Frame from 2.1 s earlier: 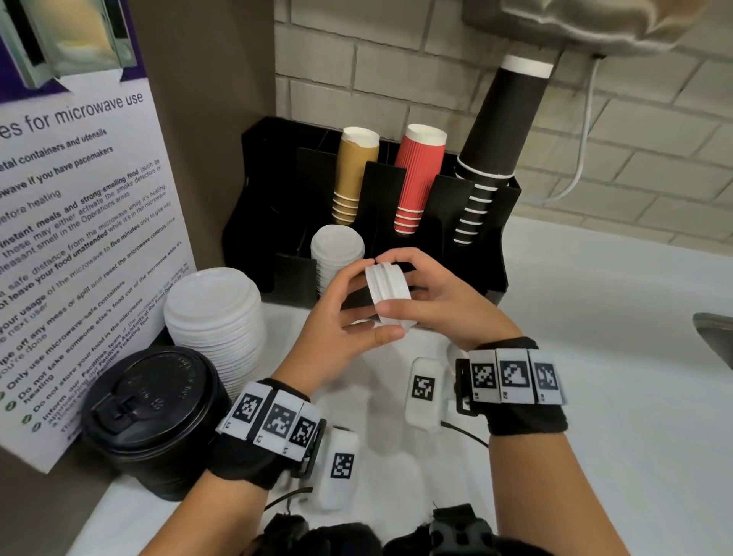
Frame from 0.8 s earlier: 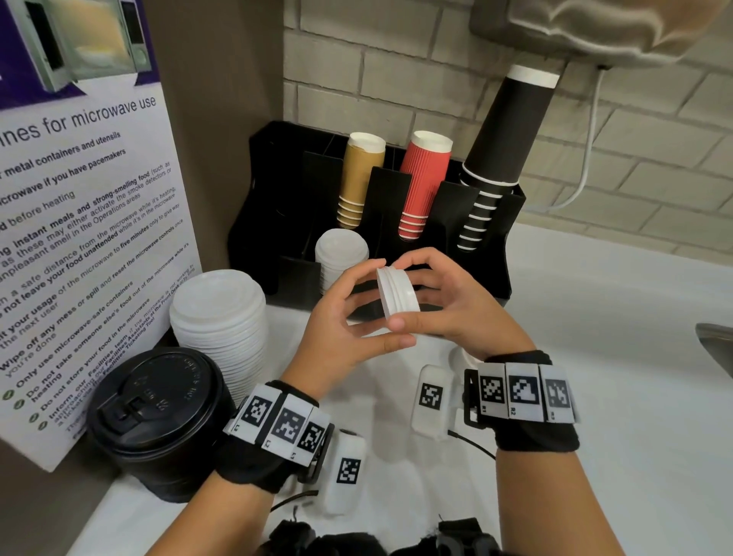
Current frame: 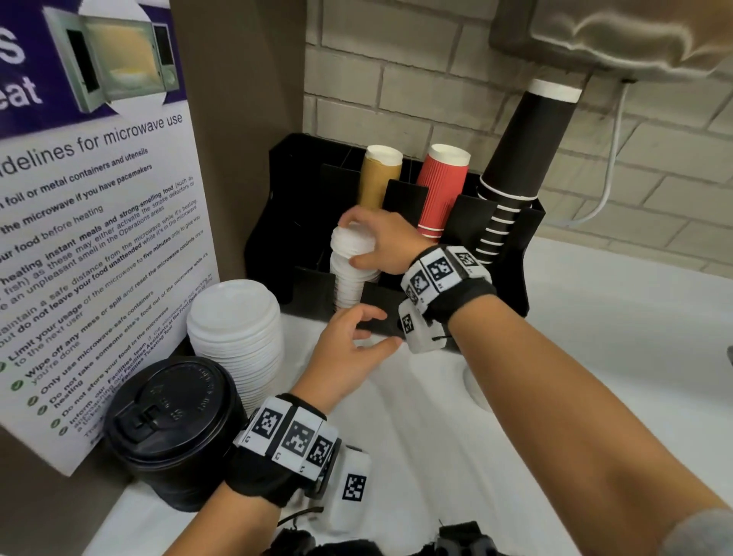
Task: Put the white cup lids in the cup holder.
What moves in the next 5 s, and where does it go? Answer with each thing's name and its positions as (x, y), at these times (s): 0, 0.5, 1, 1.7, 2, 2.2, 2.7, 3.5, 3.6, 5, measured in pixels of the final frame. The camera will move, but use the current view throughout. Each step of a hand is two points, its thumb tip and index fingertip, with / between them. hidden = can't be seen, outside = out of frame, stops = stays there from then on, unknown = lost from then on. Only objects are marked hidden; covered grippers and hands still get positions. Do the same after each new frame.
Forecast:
small bunch of white cup lids: hidden hidden hidden (485, 375) (490, 348) (435, 325) (411, 314) (385, 237) (372, 229) (361, 241)
left hand: (398, 336)/(388, 312) (393, 336)/(385, 314) (392, 333)/(385, 313) (396, 331)/(389, 314) (404, 338)/(397, 312) (434, 363)/(410, 281) (428, 353)/(399, 274) (405, 339)/(390, 308) (406, 341)/(395, 315) (402, 339)/(396, 317)
right hand: (353, 262)/(342, 227) (354, 274)/(350, 234) (380, 244)/(388, 217) (480, 400)/(486, 358) (476, 365)/(485, 327) (423, 340)/(420, 282) (405, 335)/(402, 275) (373, 247)/(384, 216) (364, 243)/(370, 214) (360, 259)/(363, 219)

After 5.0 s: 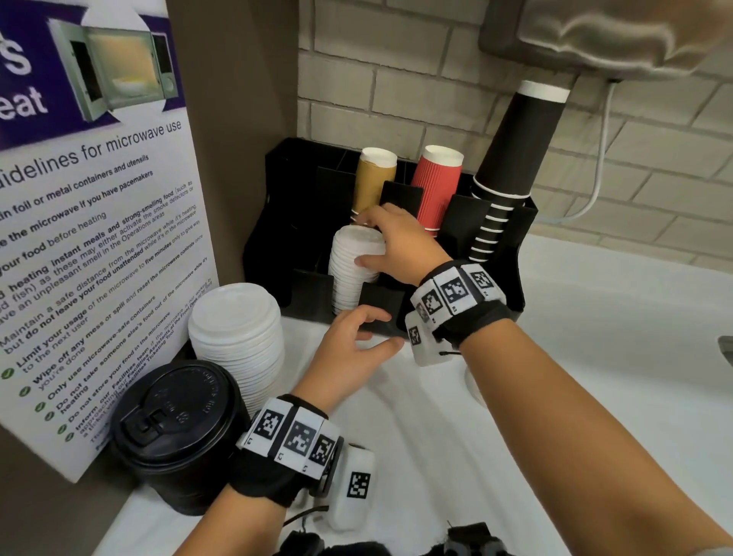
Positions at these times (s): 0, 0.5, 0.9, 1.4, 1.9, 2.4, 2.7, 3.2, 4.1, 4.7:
small bunch of white cup lids: (474, 386) (474, 386) (487, 377) (418, 313) (422, 316) (419, 311) (423, 312) (429, 317) (419, 315) (375, 218)
left hand: (402, 337)/(395, 316) (399, 338)/(393, 317) (395, 333)/(389, 312) (425, 363)/(400, 273) (424, 360)/(402, 271) (425, 355)/(400, 271) (431, 357)/(400, 266) (435, 367)/(406, 273) (430, 354)/(404, 265) (415, 339)/(408, 308)
right hand: (358, 260)/(359, 220) (485, 382)/(492, 352) (475, 402)/(476, 363) (401, 340)/(394, 282) (407, 336)/(401, 275) (410, 335)/(404, 277) (413, 335)/(408, 278) (416, 336)/(410, 281) (411, 335)/(405, 279) (369, 236)/(371, 196)

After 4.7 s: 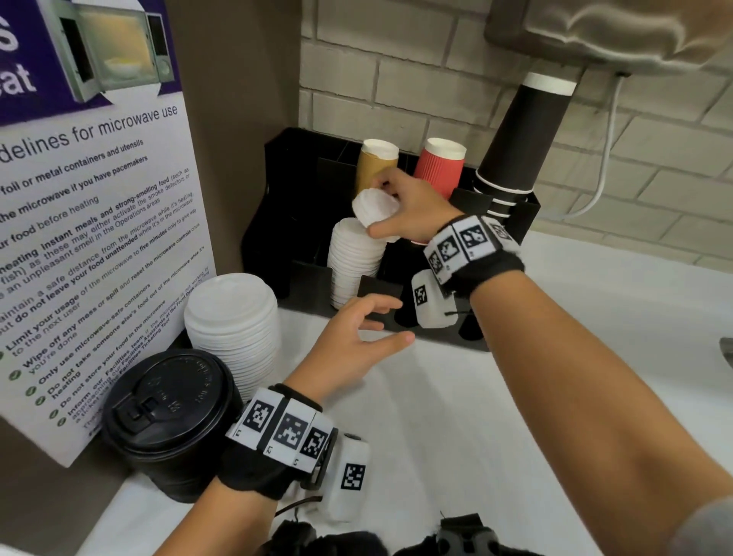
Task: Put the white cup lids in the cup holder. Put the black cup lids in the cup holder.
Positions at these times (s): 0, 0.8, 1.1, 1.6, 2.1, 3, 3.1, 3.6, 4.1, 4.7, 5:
small bunch of white cup lids: (374, 210) (351, 226) (351, 225) (358, 223) stops
tall stack of black cup lids: (171, 423) (171, 423) (171, 423) (171, 423) (204, 461) (238, 471) (286, 450) (354, 340) (342, 332) (351, 341) (351, 341)
small bunch of black cup lids: hidden hidden hidden hidden hidden hidden hidden hidden hidden (335, 286) (347, 269)
left hand: (411, 333)/(406, 301) (413, 335)/(409, 306) (414, 334)/(410, 306) (448, 316)/(445, 309) (249, 375)/(226, 337) (250, 452)/(263, 345) (300, 430)/(307, 344) (356, 294)/(348, 310) (335, 259)/(347, 267) (315, 242)/(336, 235) (316, 234)/(325, 212)
right hand: (368, 229)/(371, 188) (363, 258)/(346, 207) (368, 261)/(347, 206) (378, 295)/(372, 265) (229, 493)/(220, 410) (231, 502)/(237, 389) (276, 478)/(282, 378) (340, 363)/(367, 308) (349, 340)/(371, 258) (332, 322)/(316, 268) (344, 294)/(329, 244)

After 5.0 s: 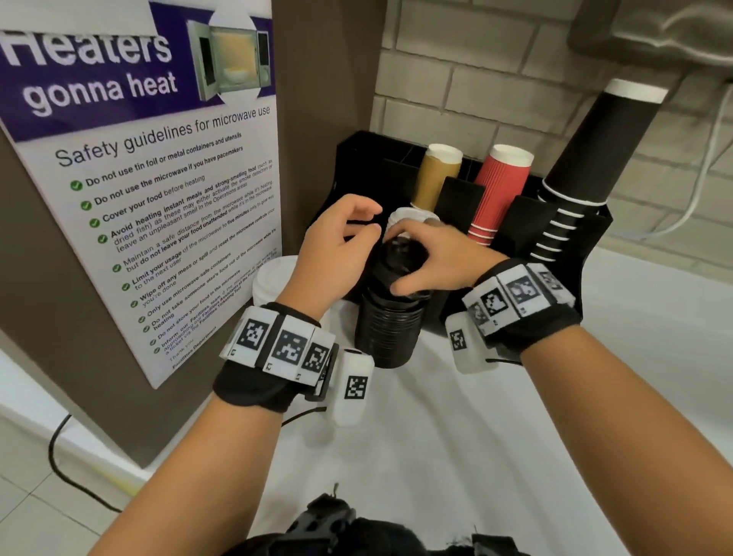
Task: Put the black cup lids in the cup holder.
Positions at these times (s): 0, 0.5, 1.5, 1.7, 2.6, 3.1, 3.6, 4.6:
small bunch of black cup lids: (397, 263) (430, 236) (472, 253) hidden hidden hidden hidden hidden
small bunch of black cup lids: hidden hidden (399, 287) (399, 287) (389, 288) (391, 284) (431, 243) (486, 239)
left hand: (373, 225)/(382, 205) (446, 283)/(415, 203) (410, 236)/(405, 208) (411, 240)/(407, 214) (378, 236)/(375, 213) (378, 237)/(376, 212) (438, 281)/(415, 207) (401, 243)/(396, 213)
right hand: (392, 286)/(384, 238) (429, 246)/(416, 198) (457, 279)/(485, 235) (456, 309)/(465, 261) (372, 316)/(391, 268) (378, 312)/(392, 265) (426, 243)/(430, 208) (469, 258)/(487, 212)

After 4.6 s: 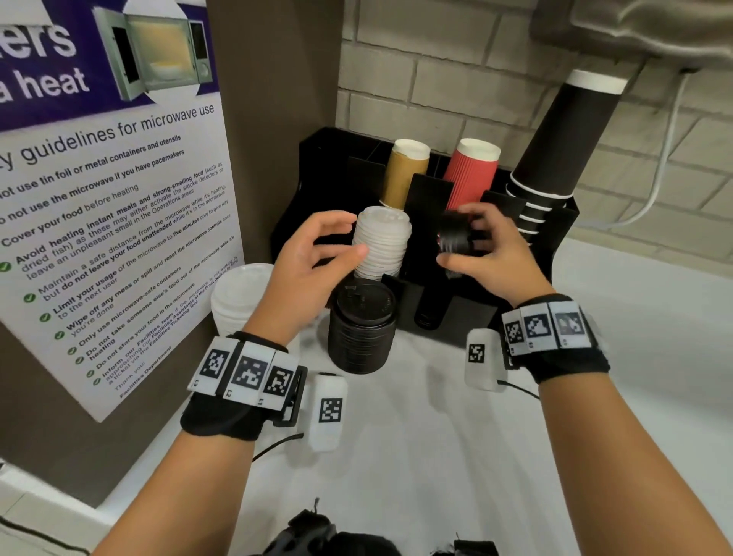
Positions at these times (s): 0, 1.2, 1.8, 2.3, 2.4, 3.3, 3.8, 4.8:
small bunch of black cup lids: (364, 303) (364, 303) (359, 295) (409, 271) (409, 275) (422, 275) (435, 284) (428, 302)
left hand: (365, 247)/(359, 216) (350, 241)/(349, 218) (355, 243)/(355, 217) (417, 303)/(397, 221) (420, 310)/(398, 224) (422, 312)/(401, 227) (349, 229)/(356, 211) (348, 223)/(358, 212)
right hand: (439, 258)/(455, 210) (384, 278)/(401, 260) (341, 323)/(367, 276) (406, 271)/(411, 228) (409, 275)/(413, 229) (417, 295)/(427, 235) (430, 301)/(431, 254) (430, 294)/(426, 257)

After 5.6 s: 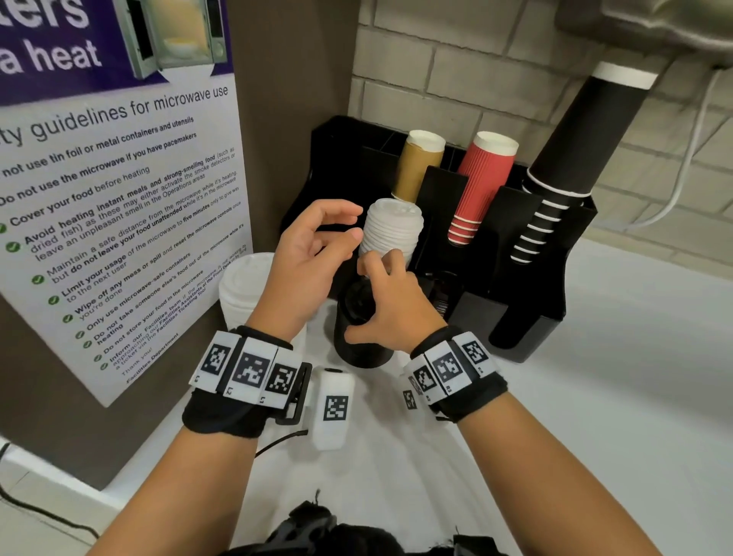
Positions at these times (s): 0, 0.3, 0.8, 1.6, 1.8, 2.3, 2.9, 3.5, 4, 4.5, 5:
small bunch of black cup lids: (359, 302) (393, 266) (410, 273) (421, 269) (426, 262) (415, 262) (460, 244) (438, 291) hidden hidden hidden
small bunch of black cup lids: hidden hidden hidden hidden hidden hidden (372, 309) (372, 309) (372, 309) (354, 312) (390, 277)
left hand: (356, 230)/(364, 209) (377, 240)/(371, 208) (417, 310)/(403, 227) (433, 324)/(420, 222) (433, 320)/(412, 208) (415, 297)/(402, 215) (364, 228)/(361, 194) (371, 236)/(375, 209) (363, 231)/(365, 205) (361, 234)/(365, 208) (367, 239)/(365, 207)
right hand: (343, 335)/(359, 277) (373, 281)/(412, 234) (413, 269)/(422, 223) (413, 290)/(425, 233) (419, 275)/(430, 226) (410, 274)/(415, 228) (444, 267)/(458, 219) (437, 314)/(436, 262) (410, 272)/(420, 254) (340, 340)/(358, 285) (371, 300)/(406, 261)

